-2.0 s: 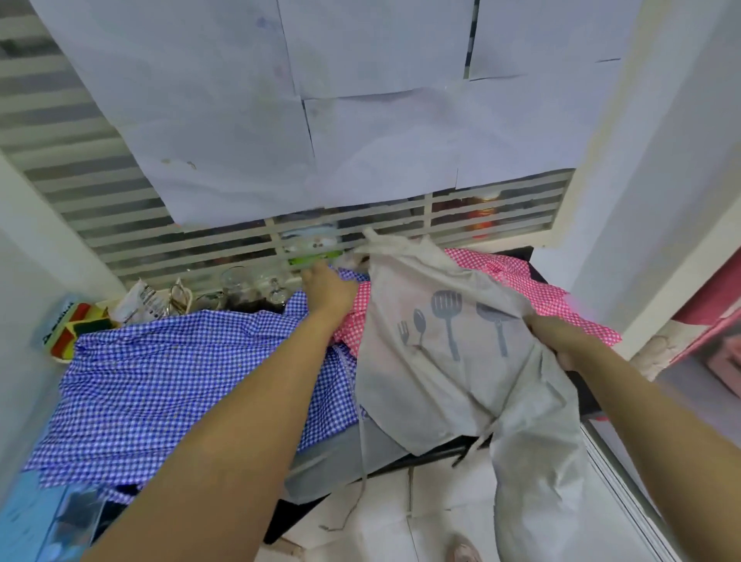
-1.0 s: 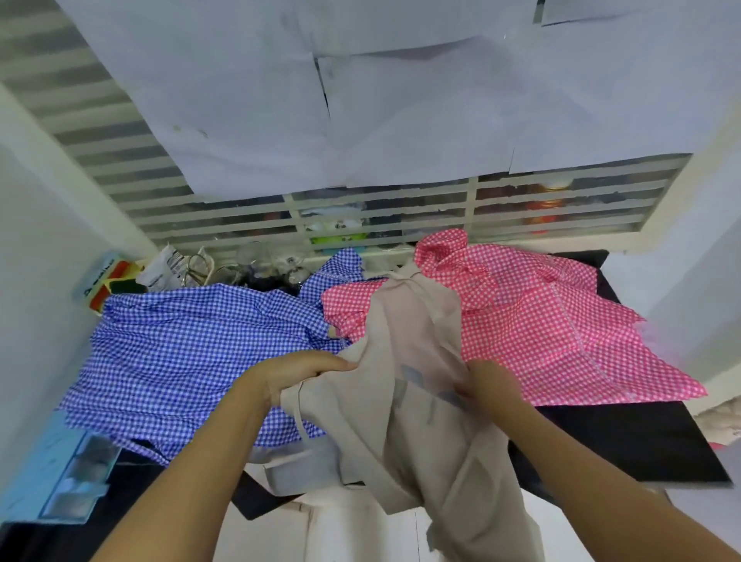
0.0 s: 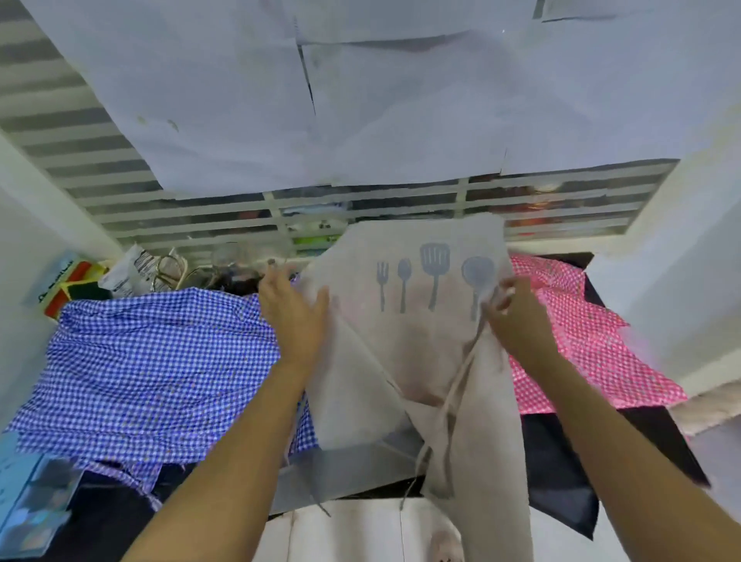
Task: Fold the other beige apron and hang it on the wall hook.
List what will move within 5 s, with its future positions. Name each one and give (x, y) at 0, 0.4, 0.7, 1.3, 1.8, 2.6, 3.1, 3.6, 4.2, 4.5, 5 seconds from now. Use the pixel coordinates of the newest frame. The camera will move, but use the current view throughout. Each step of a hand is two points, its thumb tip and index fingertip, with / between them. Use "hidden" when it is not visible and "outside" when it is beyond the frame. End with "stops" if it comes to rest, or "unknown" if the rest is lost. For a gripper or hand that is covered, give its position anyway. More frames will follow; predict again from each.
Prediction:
beige apron with utensil print: (417, 353) (415, 370) (412, 369) (440, 379) (434, 399) (435, 401) (443, 414) (440, 401) (443, 439) (448, 473) outside
left hand: (326, 291)/(295, 273) (353, 414)/(343, 426) (354, 395)/(356, 388) (290, 370)/(275, 399) (277, 408)/(258, 403) (351, 518)/(353, 453) (334, 527)/(339, 467) (321, 531)/(337, 470) (338, 517)/(341, 503) outside outside
right hand: (484, 302)/(502, 288) (449, 434)/(476, 440) (454, 423)/(464, 435) (639, 438)/(628, 421) (599, 501)/(670, 540) (393, 504)/(377, 519) (411, 523)/(376, 527) (381, 517)/(350, 508) outside outside outside

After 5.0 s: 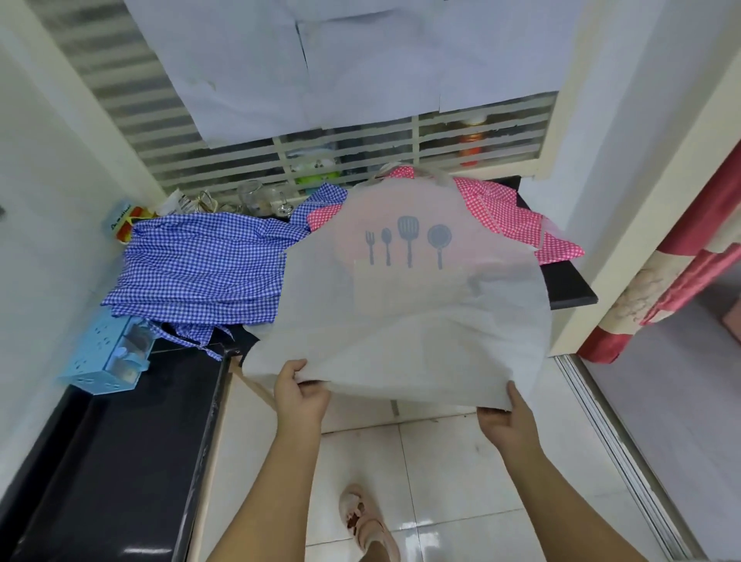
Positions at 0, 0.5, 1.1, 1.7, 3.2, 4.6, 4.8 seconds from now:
beige apron with utensil print: (408, 301) (421, 322) (422, 266) (415, 252) (414, 227) (413, 246) (413, 248)
left hand: (316, 363)/(310, 348) (288, 375)/(280, 371) (298, 233)/(303, 232) (322, 201)/(324, 202) (369, 157)/(371, 163) (367, 195)/(364, 197) (363, 197)/(361, 202)
right hand: (516, 383)/(501, 370) (597, 358)/(607, 356) (540, 208)/(531, 213) (479, 192)/(474, 199) (419, 177)/(412, 176) (446, 192)/(446, 193) (446, 192)/(444, 190)

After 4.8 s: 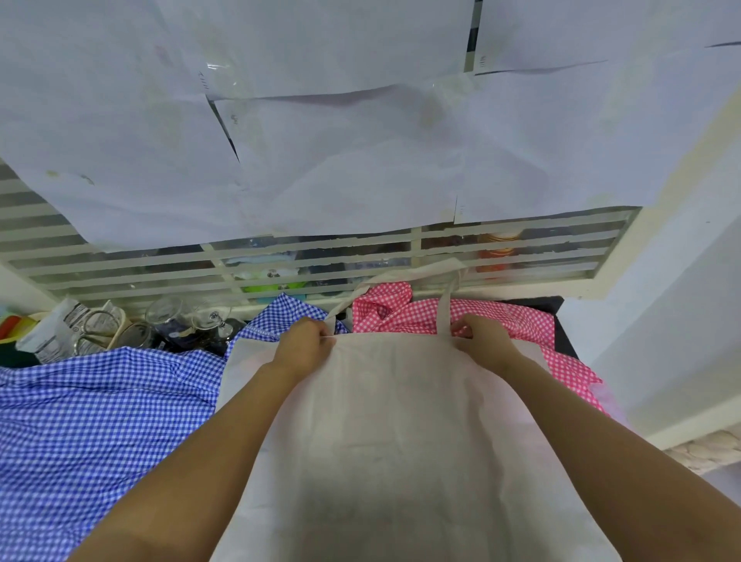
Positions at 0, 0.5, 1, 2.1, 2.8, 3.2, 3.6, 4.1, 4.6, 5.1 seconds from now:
beige apron with utensil print: (399, 440) (396, 429) (397, 403) (409, 416) (422, 449) (404, 497) (409, 508) (419, 488) (414, 491) (409, 493)
left hand: (330, 338)/(326, 347) (314, 334)/(316, 338) (383, 373)/(368, 361) (346, 558)/(344, 480) outside/(315, 533) outside (244, 473)/(246, 470) (285, 447)/(292, 423) (289, 426)/(283, 427) (255, 478)/(242, 482)
right hand: (456, 340)/(453, 333) (444, 325)/(447, 324) (459, 284)/(456, 288) (485, 541)/(468, 478) outside/(504, 544) outside (588, 505)/(570, 484) (560, 465)/(562, 450) (553, 452)/(557, 432) (432, 544)/(437, 470)

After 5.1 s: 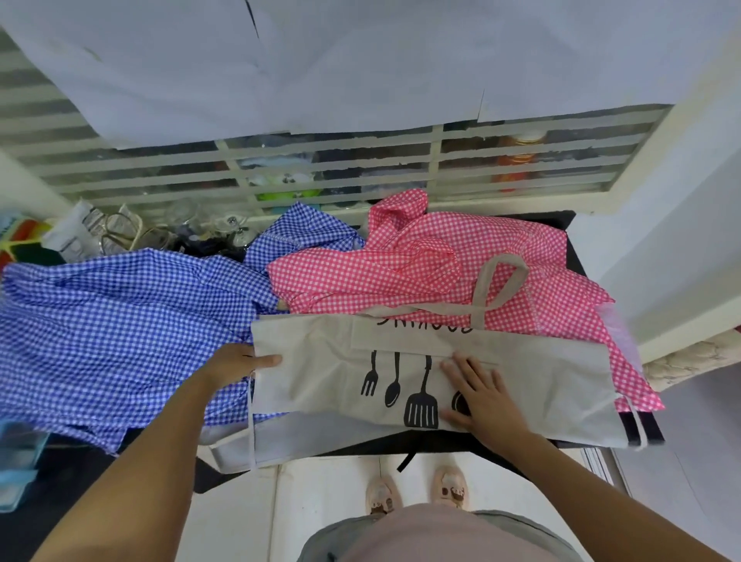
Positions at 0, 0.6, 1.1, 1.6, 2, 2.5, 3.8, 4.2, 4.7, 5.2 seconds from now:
beige apron with utensil print: (423, 374) (423, 373) (420, 374) (422, 375) (416, 374) (413, 376) (479, 357) (485, 356) (406, 371) (388, 376)
left hand: (283, 361)/(271, 367) (262, 339)/(254, 354) (265, 343)/(246, 354) (300, 398)/(283, 421) (284, 384)/(270, 406) (414, 411)/(376, 355) (499, 374)/(491, 319) (483, 324)/(477, 314) (357, 350)/(359, 355) (325, 353)/(328, 357)
right hand: (443, 410)/(447, 358) (453, 410)/(455, 361) (442, 413)/(443, 373) (428, 444)/(429, 428) (434, 445)/(442, 428) (541, 426)/(565, 407) (645, 332)/(643, 320) (599, 297)/(584, 286) (370, 411)/(353, 374) (435, 430)/(438, 368)

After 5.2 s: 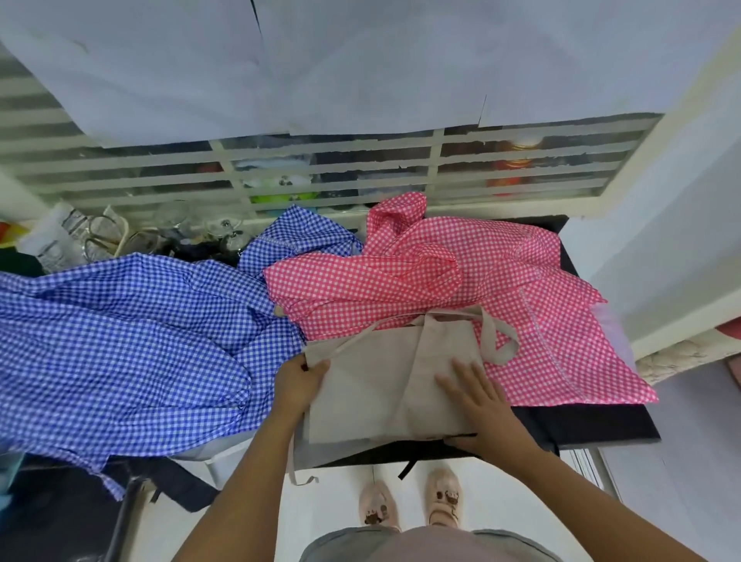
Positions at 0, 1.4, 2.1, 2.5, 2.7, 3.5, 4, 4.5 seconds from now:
beige apron with utensil print: (391, 382) (417, 366) (481, 403) (495, 404) (500, 398) (471, 380) (480, 383) (476, 384)
left hand: (326, 360)/(329, 365) (343, 325)/(345, 307) (428, 334)/(429, 303) (374, 403)/(377, 385) (370, 356)/(362, 356) (398, 299)/(394, 314) (442, 316)/(453, 324) (407, 307)/(426, 312)
right hand: (440, 436)/(442, 373) (506, 355)/(500, 352) (581, 402)/(575, 386) (589, 398)/(580, 385) (586, 386)/(579, 378) (524, 341)/(538, 326) (435, 317)/(420, 323) (460, 334)/(448, 348)

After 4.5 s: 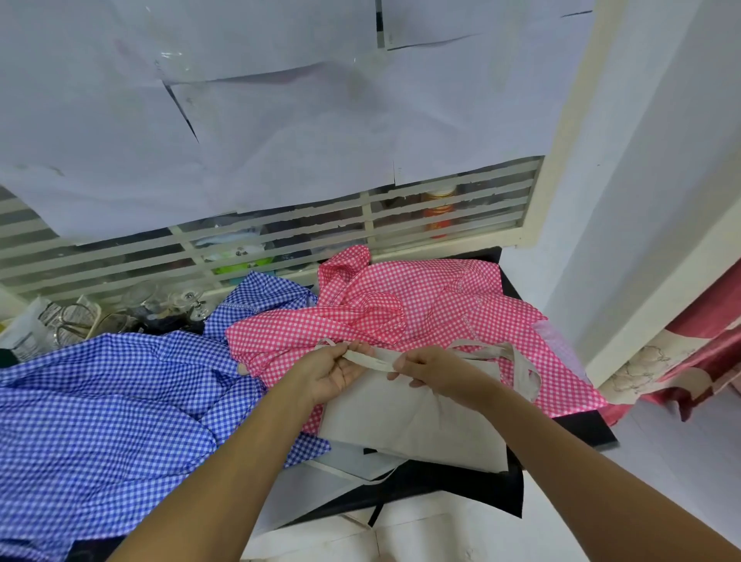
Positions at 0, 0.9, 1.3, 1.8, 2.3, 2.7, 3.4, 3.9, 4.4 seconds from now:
beige apron with utensil print: (417, 408) (415, 407) (414, 405) (414, 401) (418, 403) (420, 404) (423, 408) (466, 406) (489, 423)
left hand: (349, 346)/(364, 347) (378, 371)/(404, 368) (379, 374)/(412, 377) (368, 385)/(368, 381) (354, 395)/(350, 409) (369, 379)/(331, 388) (362, 416)/(364, 416) (385, 441)/(375, 394) (488, 426)/(498, 386)
right hand: (393, 363)/(385, 377) (393, 370)/(369, 367) (396, 391)/(378, 378) (385, 417)/(378, 407) (399, 395)/(390, 389) (404, 405)/(392, 401) (383, 468)/(390, 415) (463, 449)/(453, 450) (484, 455)/(487, 449)

